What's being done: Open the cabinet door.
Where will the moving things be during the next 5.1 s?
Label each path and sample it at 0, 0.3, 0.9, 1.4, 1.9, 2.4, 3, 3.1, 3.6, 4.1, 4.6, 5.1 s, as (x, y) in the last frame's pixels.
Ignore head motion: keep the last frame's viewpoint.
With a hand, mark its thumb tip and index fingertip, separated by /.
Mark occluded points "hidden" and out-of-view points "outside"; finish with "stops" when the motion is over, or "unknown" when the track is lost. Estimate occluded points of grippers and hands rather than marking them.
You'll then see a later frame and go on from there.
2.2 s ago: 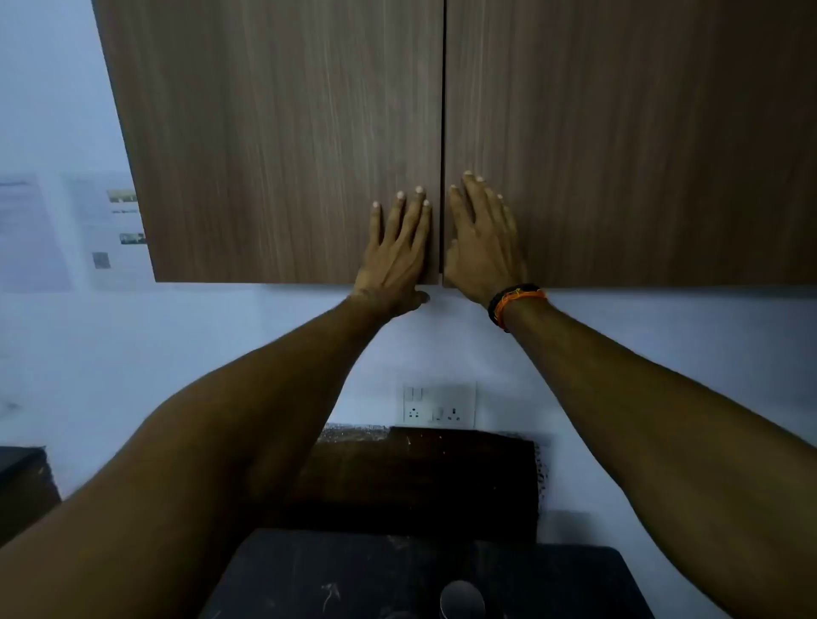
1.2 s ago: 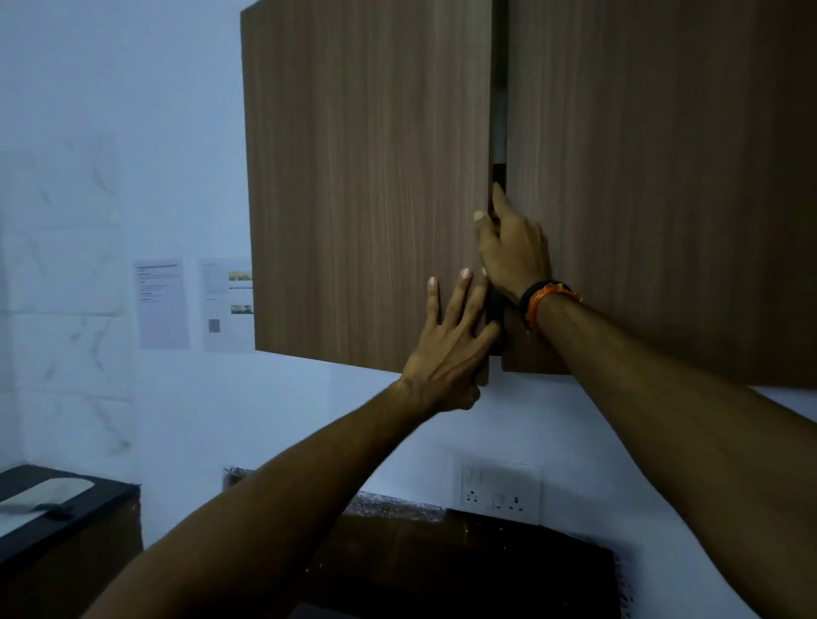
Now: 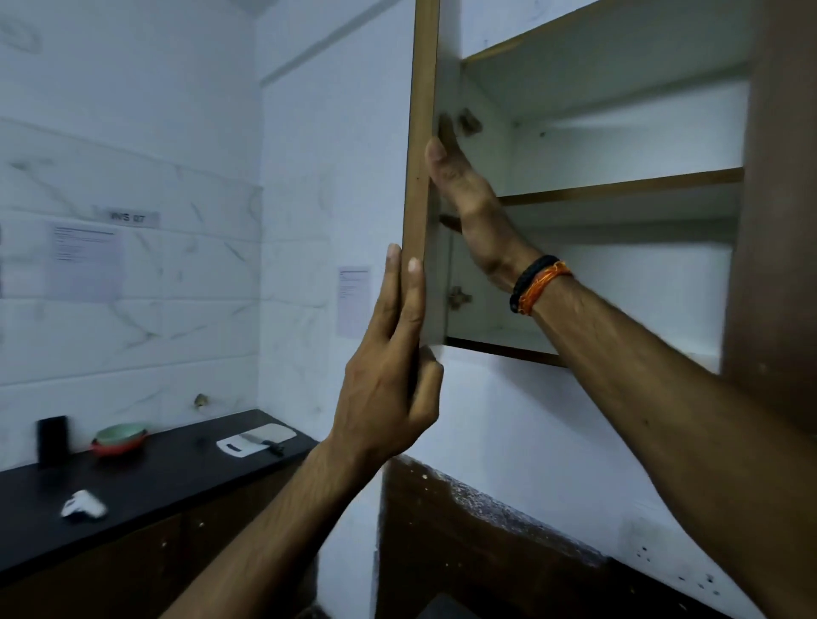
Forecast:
wooden cabinet door: (431, 179) (382, 187) (354, 194) (350, 206) (345, 210) (444, 260) (444, 260) (444, 260) (444, 260) hidden hidden hidden
wooden cabinet door: (779, 204) (779, 204) (779, 204) (779, 204) (779, 204) (779, 204) outside outside outside outside outside hidden
left hand: (423, 349)/(415, 261) (311, 318)/(290, 252) (242, 320)/(230, 267) (246, 309)/(238, 270) (338, 340)/(331, 291) (574, 370)/(559, 328) (758, 356)/(743, 326) (760, 359)/(744, 328) (731, 341)/(769, 343) outside outside unknown
right hand: (428, 151)/(439, 122) (323, 187)/(349, 134) (280, 249)/(280, 193) (297, 258)/(292, 202) (397, 276)/(385, 226) (634, 290)/(620, 239) (813, 293)/outside (814, 299)/outside (728, 271)/outside outside unknown

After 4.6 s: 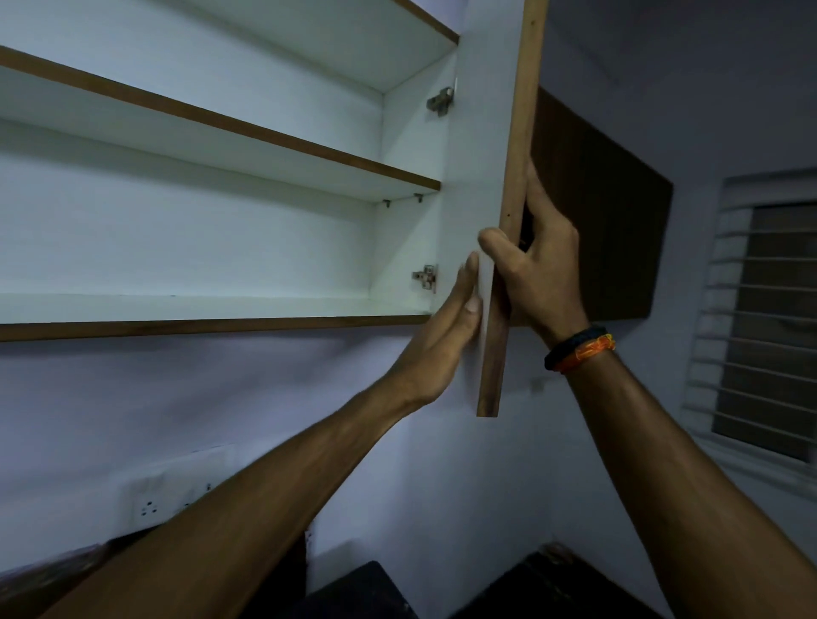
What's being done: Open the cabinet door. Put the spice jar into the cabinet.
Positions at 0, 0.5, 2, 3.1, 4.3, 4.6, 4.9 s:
wooden cabinet door: (492, 191) (553, 188) (566, 230) hidden hidden hidden hidden
left hand: (479, 297)/(474, 258) (583, 344)/(579, 280) (465, 386)/(482, 327) outside outside outside outside
right hand: (486, 230)/(522, 156) (622, 246)/(685, 200) (515, 307)/(513, 259) outside outside outside outside

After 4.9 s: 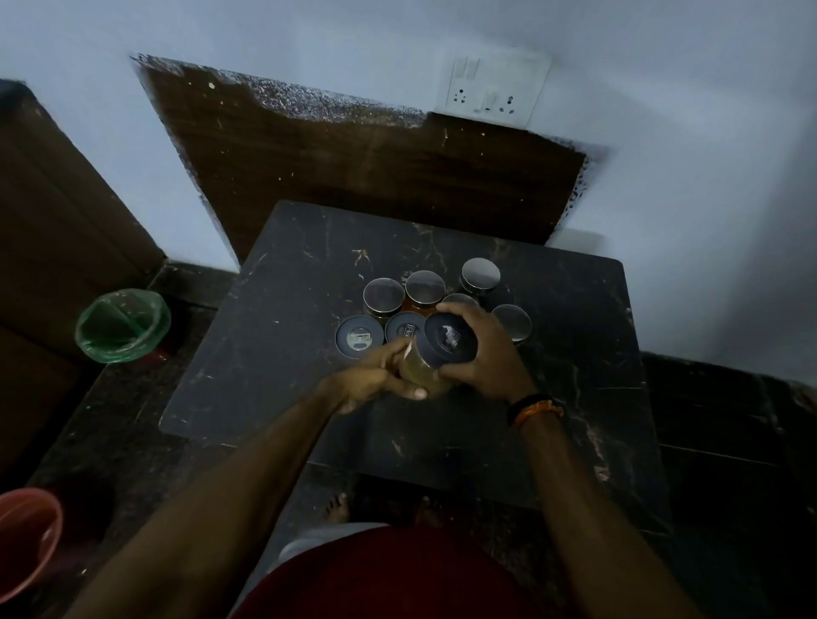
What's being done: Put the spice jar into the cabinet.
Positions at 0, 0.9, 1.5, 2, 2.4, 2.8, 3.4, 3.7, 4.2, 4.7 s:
grey-lidded garam masala jar: (437, 354) (446, 259) (458, 61) outside outside outside outside outside outside outside
left hand: (422, 398)/(435, 349) (419, 271)/(431, 256) (442, 103)/(440, 90) outside outside outside outside outside outside outside
right hand: (435, 375)/(442, 310) (457, 254)/(464, 208) (486, 8)/(468, 3) outside unknown

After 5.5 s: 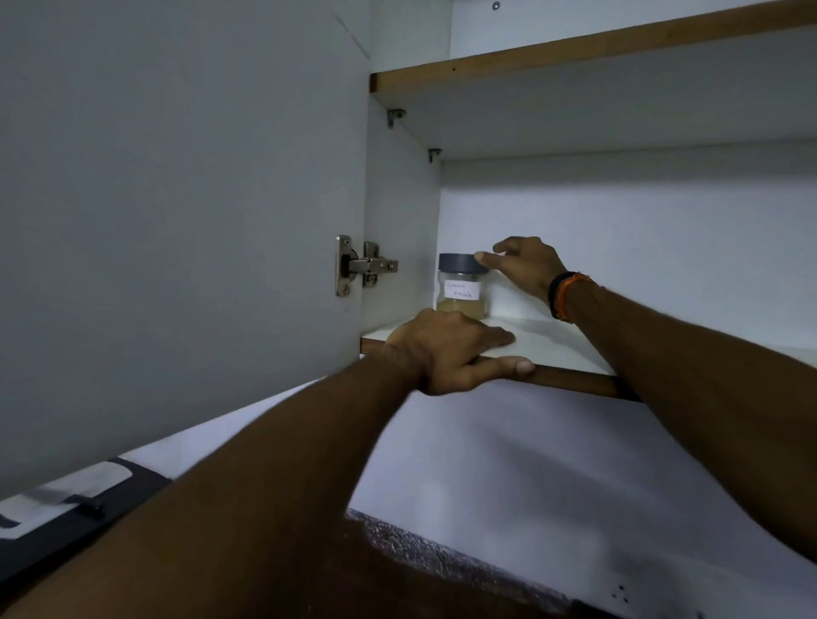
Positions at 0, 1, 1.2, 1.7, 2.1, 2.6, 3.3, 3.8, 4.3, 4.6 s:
left hand: (520, 358)/(511, 335) outside/(598, 522) outside outside outside outside outside outside outside outside
right hand: (477, 252)/(494, 250) (652, 547)/(638, 512) outside outside outside outside outside outside outside outside

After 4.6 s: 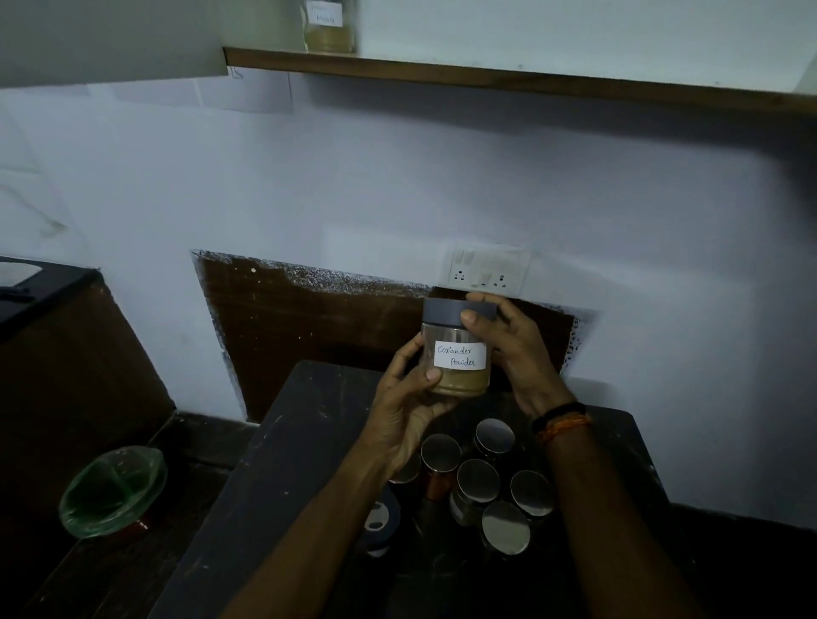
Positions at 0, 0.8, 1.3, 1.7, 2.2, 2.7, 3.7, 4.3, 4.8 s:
grey-lidded coriander powder jar: (457, 347) (469, 97) (477, 29) outside outside (387, 22) (384, 22) stops
left hand: (447, 368)/(435, 334) (440, 132)/(435, 98) (431, 46)/(453, 32) (402, 66)/(407, 54) (390, 67)/(397, 54) (390, 65)/(393, 56) (389, 70)/(390, 55) (394, 71)/(397, 63) (400, 121)/(396, 59)
right hand: (465, 315)/(469, 297) (474, 30)/(480, 28) outside outside outside outside outside (414, 36)/(410, 36) (388, 271)/(383, 278)

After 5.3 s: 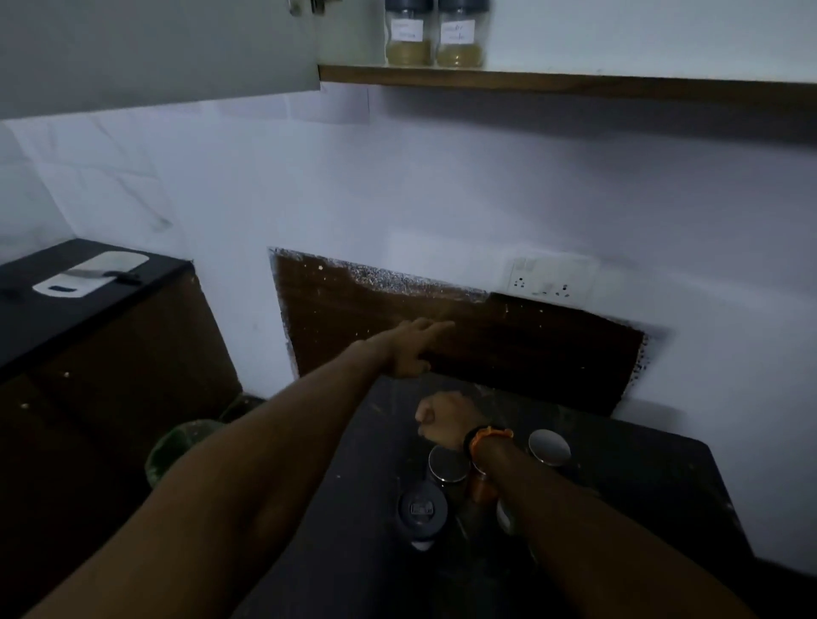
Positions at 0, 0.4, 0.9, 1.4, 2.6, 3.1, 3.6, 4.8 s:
grey-lidded black pepper jar: (421, 516) (421, 516) (416, 518) (433, 440) (498, 323) (513, 302) (541, 240) (618, 31)
left hand: (423, 367)/(447, 320) (414, 451)/(427, 410) (394, 469)/(402, 444) (390, 424)/(414, 444) (464, 339)/(467, 326) (510, 343)/(486, 294) (541, 287)/(511, 228) (610, 95)/(575, 24)
right hand: (427, 428)/(420, 423) (411, 550)/(411, 480) (416, 543)/(411, 476) (447, 455)/(424, 401) (509, 305)/(507, 291) (518, 272)/(523, 257) (550, 202)/(559, 191) outside

